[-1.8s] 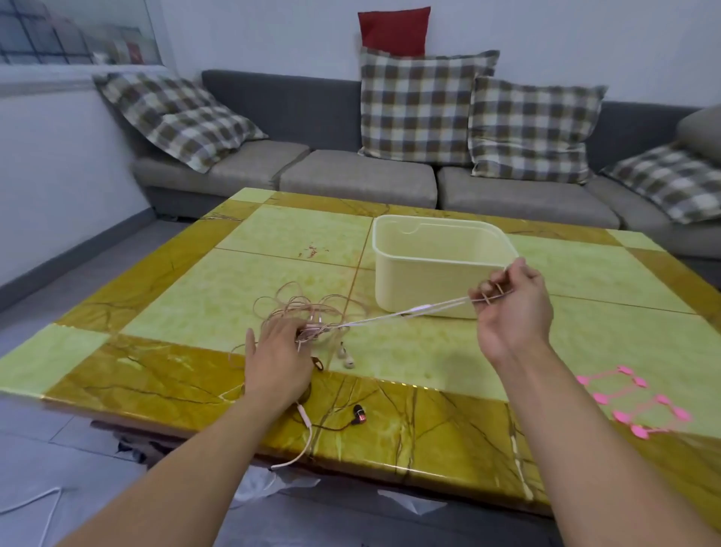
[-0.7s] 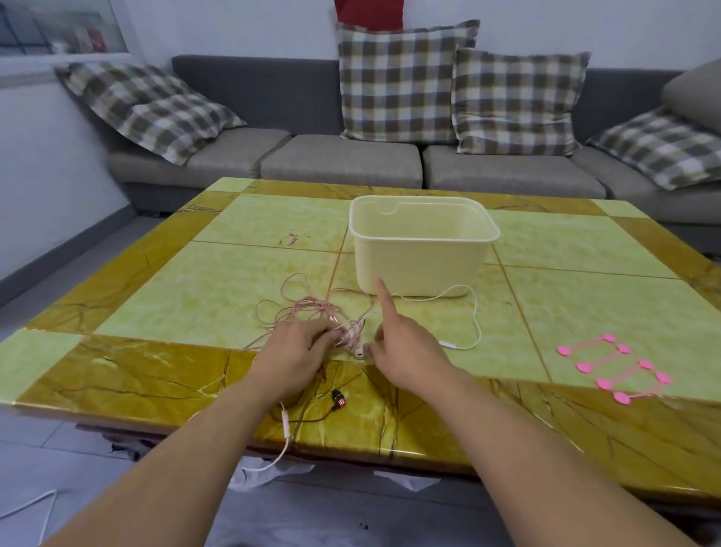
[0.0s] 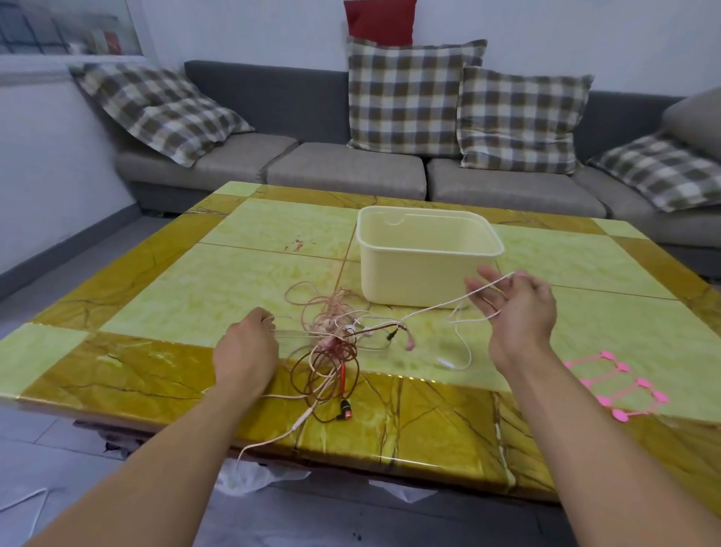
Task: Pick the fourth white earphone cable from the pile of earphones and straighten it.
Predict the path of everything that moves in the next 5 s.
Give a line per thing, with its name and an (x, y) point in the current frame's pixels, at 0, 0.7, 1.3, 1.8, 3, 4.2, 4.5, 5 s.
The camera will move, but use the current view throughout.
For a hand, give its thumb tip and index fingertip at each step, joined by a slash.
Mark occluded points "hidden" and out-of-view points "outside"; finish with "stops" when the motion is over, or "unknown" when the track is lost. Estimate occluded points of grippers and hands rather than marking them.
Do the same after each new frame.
white earphone cable: (453, 307) (432, 354) (424, 323) (438, 341) (448, 344) (425, 352) (439, 358) (440, 373)
tangled pile of pink and red earphones: (330, 344) (338, 334) (329, 333) (321, 326) (321, 334) (329, 348) (327, 354) (312, 346)
left hand: (260, 321)/(268, 319) (347, 333)/(344, 335) (314, 332)/(326, 312) (354, 340)/(355, 326) (301, 340)/(307, 313) (363, 330)/(358, 367) (336, 322)/(330, 352) (312, 340)/(302, 319)
right hand: (514, 278)/(512, 276) (435, 304)/(444, 310) (449, 297)/(444, 308) (451, 299)/(452, 315) (542, 259)/(542, 275) (443, 299)/(440, 311) (480, 304)/(472, 308) (452, 332)/(454, 340)

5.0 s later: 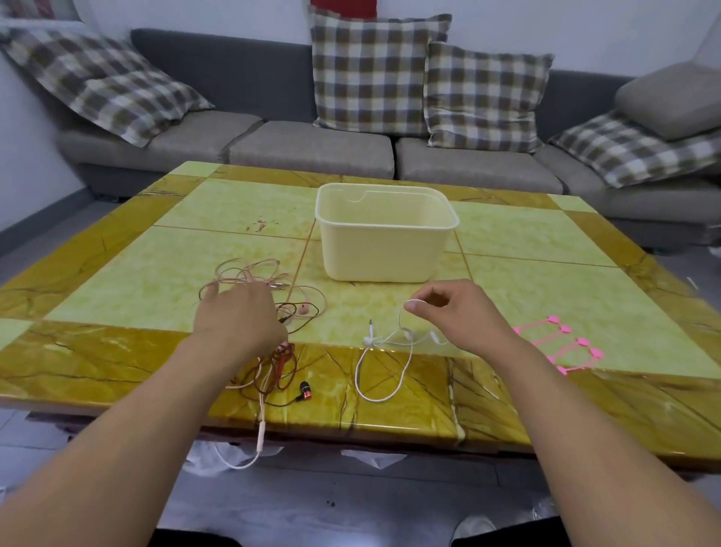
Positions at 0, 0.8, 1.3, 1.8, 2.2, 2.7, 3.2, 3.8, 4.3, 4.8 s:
white earphone cable: (397, 342) (418, 334) (387, 326) (395, 316) (415, 329) (402, 327) (370, 334) (385, 328) (358, 325) (395, 309)
tangled pile of pink and red earphones: (270, 321) (256, 313) stops
left hand: (272, 317)/(262, 297) (394, 327)/(390, 331) (333, 271)/(346, 299) (359, 282)/(347, 316) (392, 305)/(364, 322) (368, 290)/(386, 275) (356, 326)/(386, 319) (395, 298)/(427, 304) (339, 290)/(350, 276) (399, 312)/(398, 337)
right hand: (407, 302)/(409, 309) (468, 268)/(458, 278) (429, 294)/(430, 290) (403, 277)/(401, 295) (430, 270)/(427, 286) (381, 345)/(381, 353) (378, 330)/(383, 343) (394, 293)/(391, 297) (364, 348)/(361, 359) (403, 293)/(400, 305)

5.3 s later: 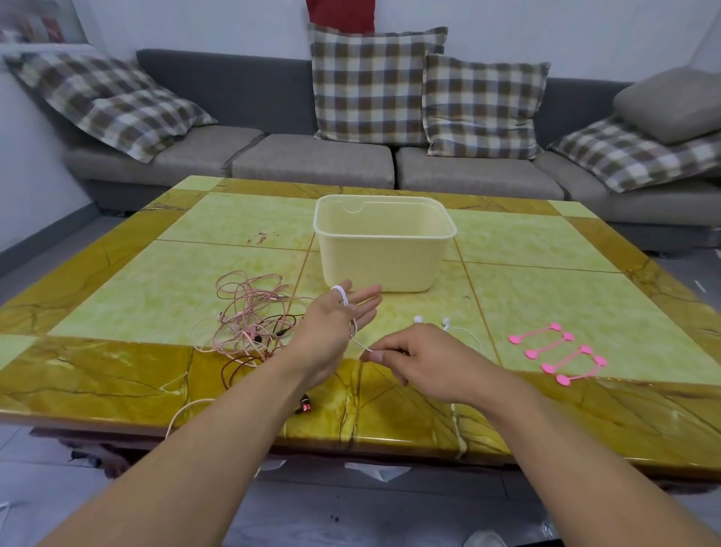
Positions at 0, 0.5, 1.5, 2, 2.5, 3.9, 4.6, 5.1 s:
white earphone cable: (358, 334) (383, 346) (379, 349) (359, 324) (378, 328) (382, 349) (371, 359) (379, 362)
left hand: (348, 307)/(345, 280) (403, 328)/(421, 369) (389, 314)/(387, 376) (346, 285)/(374, 283) (376, 302)/(376, 360) (389, 308)/(381, 367) (382, 319)/(371, 375) (401, 324)/(383, 370)
right hand: (368, 349)/(372, 373) (406, 309)/(406, 317) (399, 328)/(397, 336) (370, 355)/(366, 363) (406, 303)/(405, 312) (381, 340)/(389, 342) (387, 347)/(379, 347) (394, 361)/(397, 370)

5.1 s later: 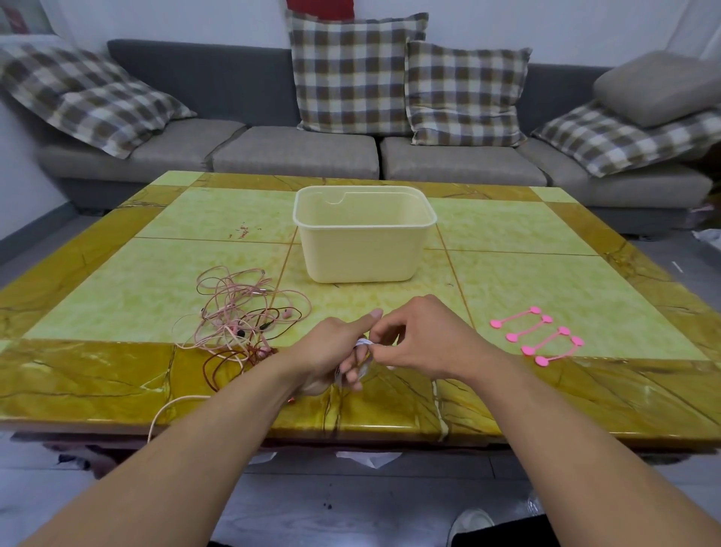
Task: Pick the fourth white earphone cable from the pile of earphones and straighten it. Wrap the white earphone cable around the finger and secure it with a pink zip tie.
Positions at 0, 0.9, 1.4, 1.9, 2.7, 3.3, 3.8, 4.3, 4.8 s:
white earphone cable: (360, 351) (414, 341) (445, 352) (472, 358) (481, 353) (470, 338) (413, 331) (395, 308) (404, 312)
pink zip tie with round ends: (562, 355) (562, 355) (562, 355) (562, 355) (560, 356) (529, 300) (415, 315) (383, 305) (396, 319)
left hand: (382, 313)/(364, 358) (419, 354)/(403, 331) (436, 328)/(445, 372) (465, 346)/(469, 368) (466, 334)/(464, 366) (456, 325)/(456, 354) (410, 320)/(423, 336) (384, 306)/(398, 320) (397, 300)/(405, 324)
right hand: (375, 349)/(377, 358) (428, 339)/(424, 350) (457, 346)/(454, 354) (482, 347)/(480, 356) (567, 354)/(552, 345) (532, 292)/(526, 301) (423, 309)/(419, 319) (396, 311)/(385, 317) (403, 330)/(396, 327)

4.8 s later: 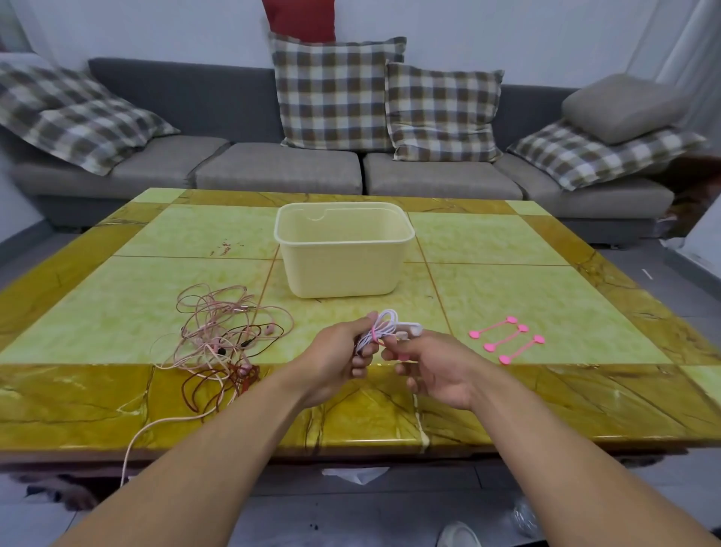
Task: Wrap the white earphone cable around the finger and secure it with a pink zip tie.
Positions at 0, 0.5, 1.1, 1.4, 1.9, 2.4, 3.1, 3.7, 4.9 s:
white earphone cable: (383, 326) (389, 335) (392, 372) (392, 363) (391, 335) (395, 338) (383, 351) (386, 346) (365, 321)
pink zip tie with round ends: (375, 333) (378, 342) (384, 351) (390, 340) (386, 317) (388, 318) (383, 332) (390, 329) (357, 326)
left hand: (376, 314)/(384, 338) (382, 325)/(395, 344) (388, 357)/(386, 377) (389, 342)/(398, 357) (386, 316)/(396, 327) (387, 315)/(399, 318) (385, 328)/(390, 336) (381, 322)/(391, 329) (362, 318)/(367, 317)
right hand: (383, 344)/(376, 340) (395, 343)/(385, 336) (387, 356)/(385, 352) (394, 353)/(394, 343) (396, 330)/(398, 324) (398, 328)/(397, 323) (403, 365)/(405, 364) (386, 334)/(391, 334) (363, 330)/(357, 329)

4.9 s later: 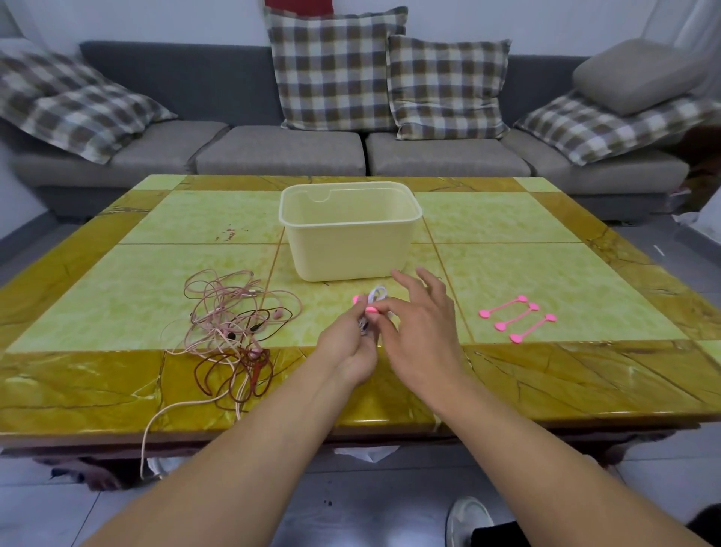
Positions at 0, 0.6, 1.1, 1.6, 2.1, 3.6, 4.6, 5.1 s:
white earphone cable: (374, 302) (391, 289) (444, 246) (402, 286) (393, 315) (402, 327) (394, 343) (390, 323)
pink zip tie with round ends: (367, 307) (376, 270) (414, 214) (390, 272) (404, 291) (405, 304) (405, 325) (399, 315)
left hand: (371, 300)/(376, 299) (382, 263)/(399, 270) (417, 220)/(439, 223) (391, 269)/(414, 276) (398, 289)/(417, 295) (398, 307)/(410, 304) (404, 323)/(418, 331) (398, 311)/(402, 307)
right hand: (373, 311)/(366, 310) (376, 302)/(370, 294) (417, 246)/(415, 227) (415, 277)/(404, 275) (409, 298)/(415, 289) (407, 302)/(410, 301) (406, 330)/(405, 323) (398, 317)/(400, 310)

